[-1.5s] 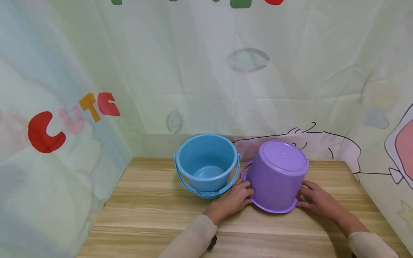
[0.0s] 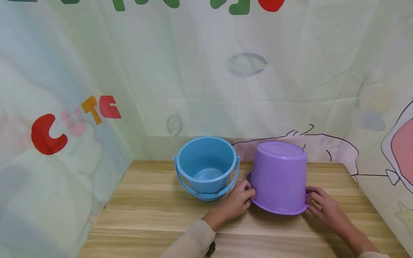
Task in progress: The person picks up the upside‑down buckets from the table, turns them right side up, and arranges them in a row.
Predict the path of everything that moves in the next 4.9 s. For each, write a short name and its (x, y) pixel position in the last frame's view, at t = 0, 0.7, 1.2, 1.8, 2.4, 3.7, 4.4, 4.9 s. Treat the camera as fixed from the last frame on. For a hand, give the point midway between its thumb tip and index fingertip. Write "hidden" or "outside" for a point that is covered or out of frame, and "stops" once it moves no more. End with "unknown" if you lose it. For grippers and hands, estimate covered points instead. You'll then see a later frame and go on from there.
purple plastic bucket: (279, 178) (282, 173) (284, 167) (285, 160) (282, 151) (281, 161) (280, 171) (284, 178)
left hand: (243, 198) (244, 195) (244, 189) (244, 183) (240, 175) (239, 165) (240, 162) (241, 161)
right hand: (299, 203) (304, 199) (306, 190) (311, 186) (311, 182) (313, 170) (310, 170) (310, 168)

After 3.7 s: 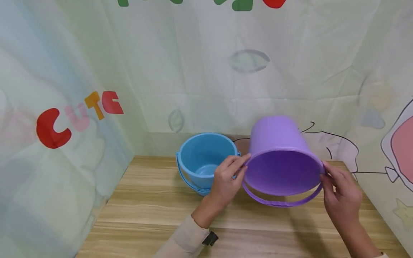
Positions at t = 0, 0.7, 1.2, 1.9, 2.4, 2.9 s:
purple plastic bucket: (282, 158) (280, 167) (284, 174) (284, 176) stops
right hand: (313, 167) (310, 166) (310, 165) (308, 161) (306, 160) (305, 159)

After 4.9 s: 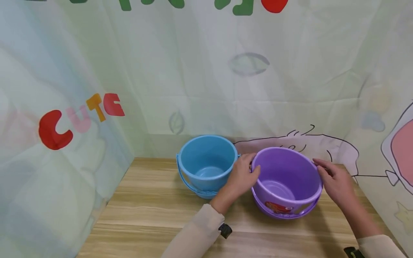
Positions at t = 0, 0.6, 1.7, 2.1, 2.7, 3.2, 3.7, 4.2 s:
purple plastic bucket: (286, 181) (286, 181) (283, 177) (281, 172) stops
left hand: (249, 159) (252, 169) (250, 167) (249, 162) (247, 158) unknown

